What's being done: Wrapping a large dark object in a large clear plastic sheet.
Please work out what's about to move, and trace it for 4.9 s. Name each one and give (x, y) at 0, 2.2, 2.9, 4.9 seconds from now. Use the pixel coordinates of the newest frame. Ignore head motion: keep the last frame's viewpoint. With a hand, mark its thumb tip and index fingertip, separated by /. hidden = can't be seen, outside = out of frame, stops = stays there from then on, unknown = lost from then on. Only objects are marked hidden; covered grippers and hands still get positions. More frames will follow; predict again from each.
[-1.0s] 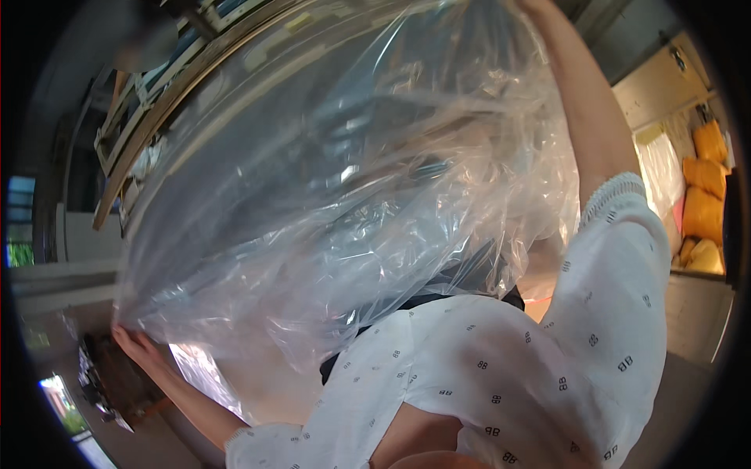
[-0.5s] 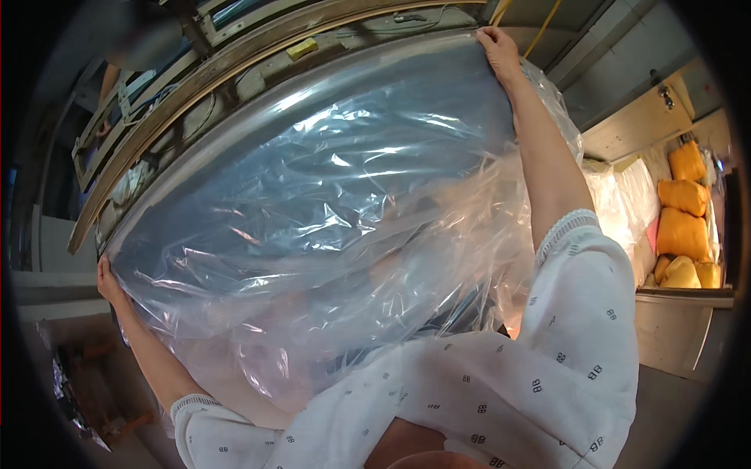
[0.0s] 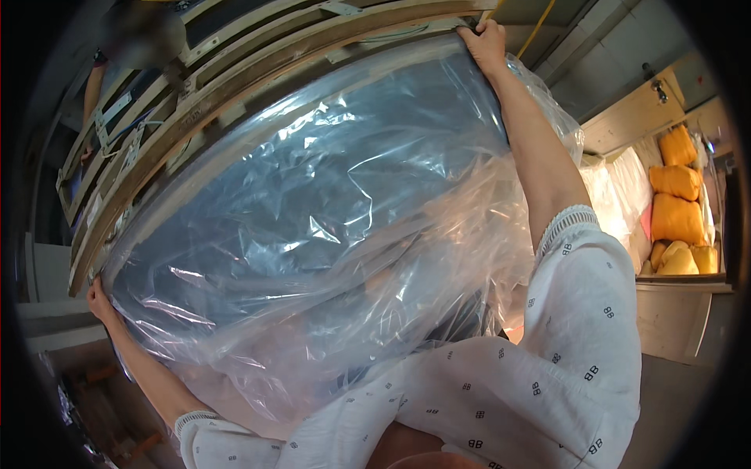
large clear plastic sheet: (334, 229) (334, 342) (396, 232) (362, 249)
left hand: (95, 277)/(96, 278) (105, 404)/(106, 403) (120, 313)/(119, 314) (115, 280)/(114, 282)
right hand: (462, 29)/(478, 29) (539, 238)/(547, 226) (548, 96)/(540, 75) unknown

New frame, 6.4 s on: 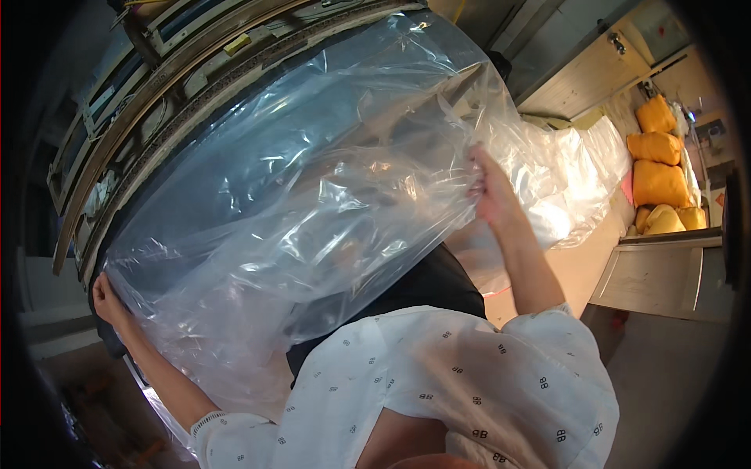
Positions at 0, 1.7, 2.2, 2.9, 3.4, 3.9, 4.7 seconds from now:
large clear plastic sheet: (311, 211) (285, 212) (283, 201) (285, 193) (278, 191) (277, 242) (352, 220)
left hand: (100, 276)/(101, 277) (89, 382)/(84, 376) (83, 256)/(82, 255) (79, 284)/(85, 283) (81, 273)/(85, 272) (96, 436)/(93, 432) (337, 104)/(334, 88)
right hand: (479, 151)/(471, 159) outside (393, 4)/(397, 4) outside outside (327, 89)/(328, 85) (370, 142)/(356, 105)

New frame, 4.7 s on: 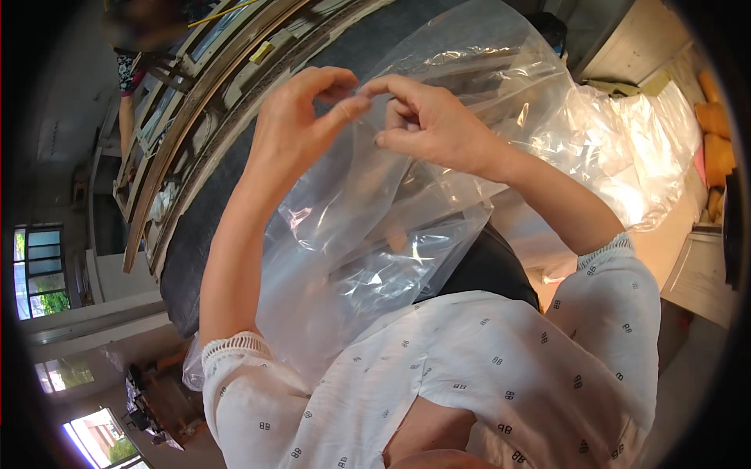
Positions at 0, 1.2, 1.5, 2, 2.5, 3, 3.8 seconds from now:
large clear plastic sheet: (381, 217) (393, 182) (404, 173) (418, 154) (381, 170) (387, 216) (409, 165)
left hand: (352, 103)/(348, 87) (367, 92)/(365, 97) (386, 90)/(379, 78) (387, 83)/(386, 72) (162, 253)/(159, 249) (156, 281)/(156, 282) (175, 300)/(174, 305)
right hand: (392, 136)/(374, 100) (440, 146)/(395, 91) (446, 144)/(405, 100) (458, 121)/(409, 88) (474, 33)/(479, 7) (539, 126)/(542, 112) (482, 9)/outside

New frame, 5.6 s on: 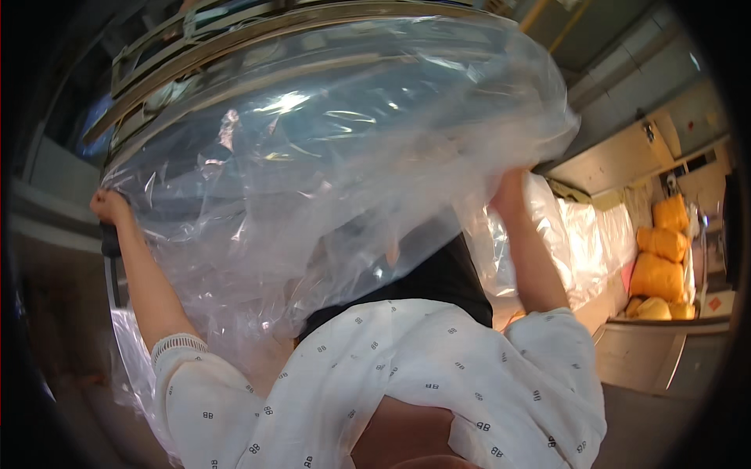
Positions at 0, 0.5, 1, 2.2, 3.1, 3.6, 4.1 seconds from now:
large clear plastic sheet: (323, 176) (393, 174) (377, 197) (314, 195) (306, 183) (306, 175) (258, 184)
left hand: (100, 191)/(99, 193) (121, 161)/(118, 162) (92, 224)/(89, 227) (82, 205)/(84, 206) (116, 152)/(112, 159) (94, 170)/(105, 171) (75, 186)/(87, 184)

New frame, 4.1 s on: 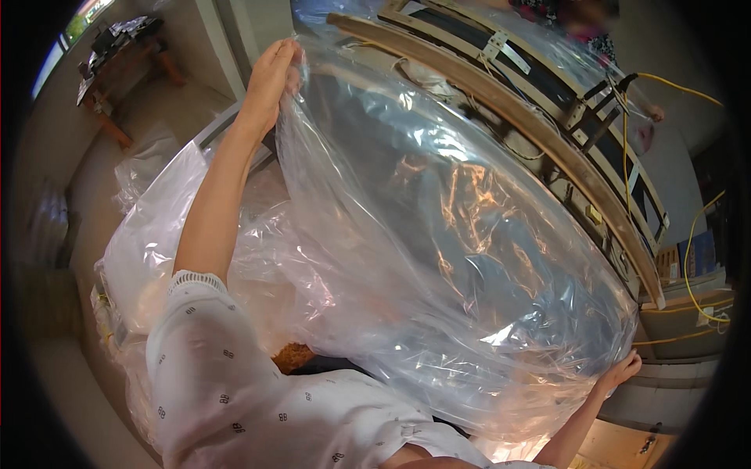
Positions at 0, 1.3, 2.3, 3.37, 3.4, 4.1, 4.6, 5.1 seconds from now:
large clear plastic sheet: (434, 252) (507, 349) (535, 343) (458, 337) (460, 333) (480, 319) (467, 274) (472, 280)
left hand: (292, 43)/(303, 56) (479, 159)/(485, 152) (514, 204)/(511, 202) (234, 198)/(232, 199) (234, 200)/(231, 201) (244, 150)/(253, 146) (387, 84)/(382, 80) (389, 81)/(373, 83)
right hand: (634, 351)/(633, 352) (574, 404)/(573, 395) (622, 364)/(622, 362) (561, 295)/(564, 294) (562, 290)/(565, 289) (616, 268)/(613, 266) (609, 266)/(609, 267) (613, 268)/(617, 278)

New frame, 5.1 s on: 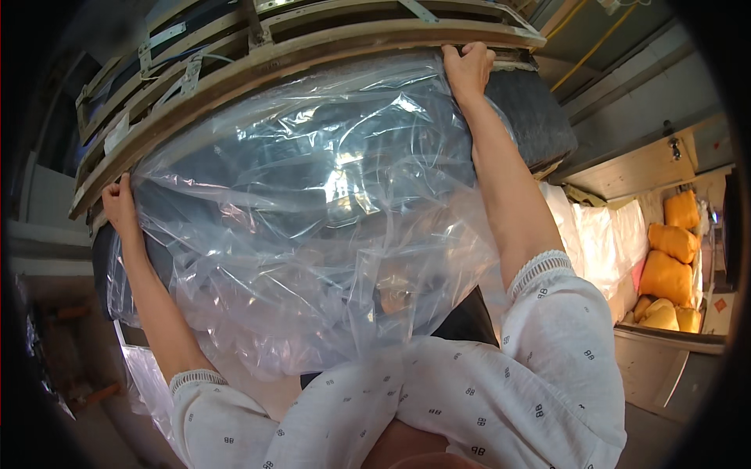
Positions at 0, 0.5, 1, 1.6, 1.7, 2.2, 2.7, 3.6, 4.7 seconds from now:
large clear plastic sheet: (317, 217) (312, 216) (338, 226) (484, 333) (495, 334) (484, 328) (392, 325) (490, 245) (325, 238)
left hand: (123, 176)/(121, 189) (110, 187)/(112, 189) (88, 268)/(85, 264) (541, 180)/(550, 164) (551, 192)/(553, 175) (519, 263)/(536, 241) (422, 325)/(443, 325) (143, 208)/(143, 207) (95, 243)/(92, 246)
right hand: (449, 47)/(466, 50) (472, 36)/(474, 47) (482, 91)/(468, 90) (583, 247)/(560, 231) (587, 250)/(562, 239) (527, 270)/(521, 253) (524, 233)/(481, 170) (663, 173)/(673, 152) (549, 92)/(550, 87)

